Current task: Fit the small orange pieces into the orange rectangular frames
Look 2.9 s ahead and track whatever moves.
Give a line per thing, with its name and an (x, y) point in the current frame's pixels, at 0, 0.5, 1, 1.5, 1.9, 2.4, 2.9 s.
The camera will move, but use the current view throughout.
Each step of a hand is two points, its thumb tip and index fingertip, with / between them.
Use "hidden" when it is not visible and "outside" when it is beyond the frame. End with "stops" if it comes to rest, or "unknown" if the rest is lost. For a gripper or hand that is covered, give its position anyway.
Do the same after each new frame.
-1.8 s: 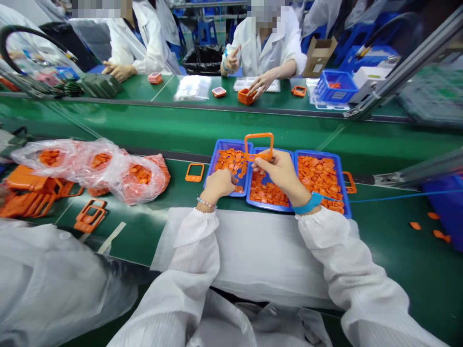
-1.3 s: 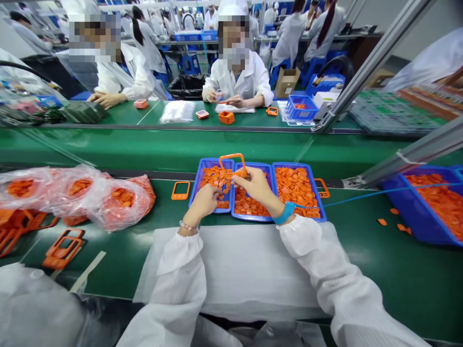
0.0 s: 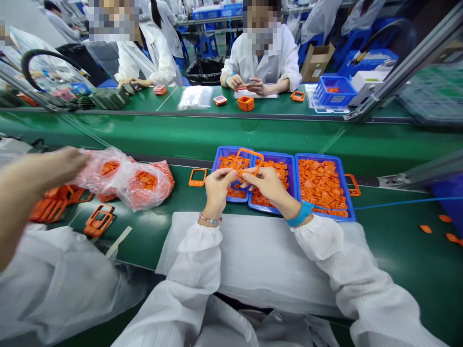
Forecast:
orange rectangular frame: (249, 162) (246, 166) (245, 168) (245, 166) (247, 167) (237, 166) (237, 164)
left hand: (237, 171)/(232, 172) (242, 173)/(235, 174) (244, 172)/(235, 179) (234, 171)/(232, 192) (244, 173)/(238, 192) (228, 170)/(227, 192) (229, 171)/(230, 190)
right hand: (239, 176)/(238, 177) (240, 178)/(240, 181) (241, 173)/(240, 176) (251, 163)/(242, 176) (250, 168)/(247, 179) (244, 171)/(243, 172) (252, 169)/(245, 167)

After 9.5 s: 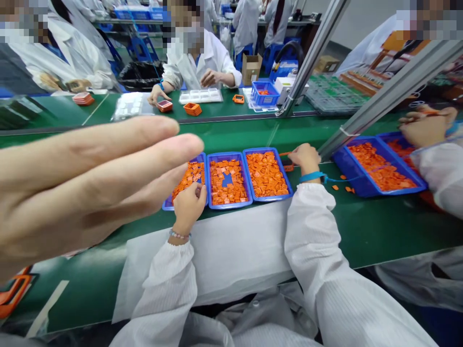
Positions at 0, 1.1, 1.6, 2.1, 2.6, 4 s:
left hand: (203, 187)/(202, 193) (204, 185)/(206, 184) (204, 180)/(198, 179) (205, 180)/(205, 182) (203, 180)/(208, 185) (193, 177)/(198, 182)

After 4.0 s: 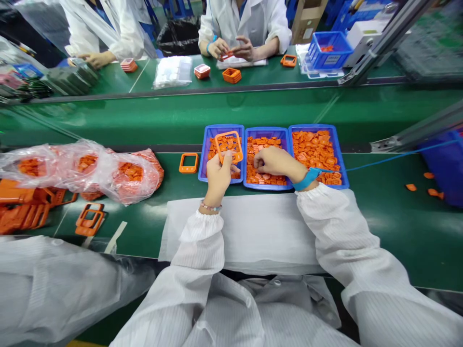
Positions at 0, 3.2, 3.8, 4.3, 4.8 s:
orange rectangular frame: (229, 147) hidden (240, 136) (242, 137) (240, 140)
small orange button piece: hidden hidden (225, 148) (228, 151) (234, 153)
left hand: (231, 149)/(234, 156) (230, 162)/(231, 159) (227, 150)/(227, 150) (233, 150)/(228, 151) (238, 154)/(230, 155)

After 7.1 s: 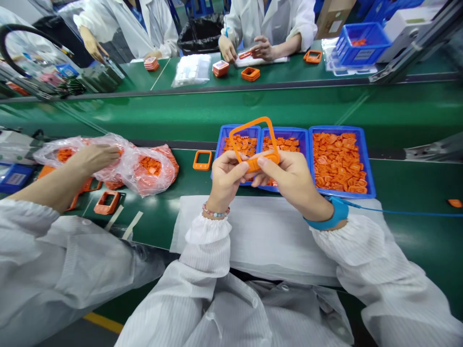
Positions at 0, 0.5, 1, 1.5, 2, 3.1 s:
orange rectangular frame: (255, 145) (256, 145) (254, 145) (250, 149) (248, 150) (246, 151)
left hand: (249, 162)/(242, 163) (254, 154)/(250, 169) (249, 153)/(240, 171) (229, 155)/(238, 178) (226, 156)/(236, 178) (222, 157)/(234, 178)
right hand: (257, 156)/(249, 168) (261, 146)/(263, 167) (250, 161)/(249, 158) (275, 137)/(249, 177) (273, 142)/(250, 181) (265, 146)/(236, 168)

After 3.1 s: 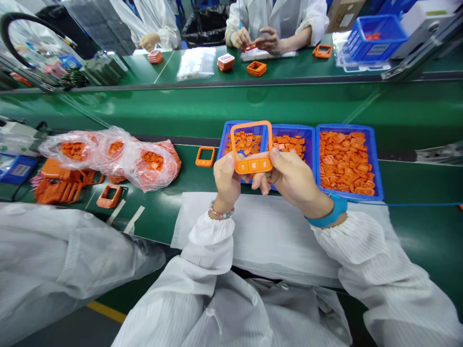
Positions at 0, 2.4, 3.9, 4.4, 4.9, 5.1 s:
orange rectangular frame: (252, 147) (206, 152) stops
right hand: (272, 142)/(241, 165) (197, 153)/(191, 144) unknown

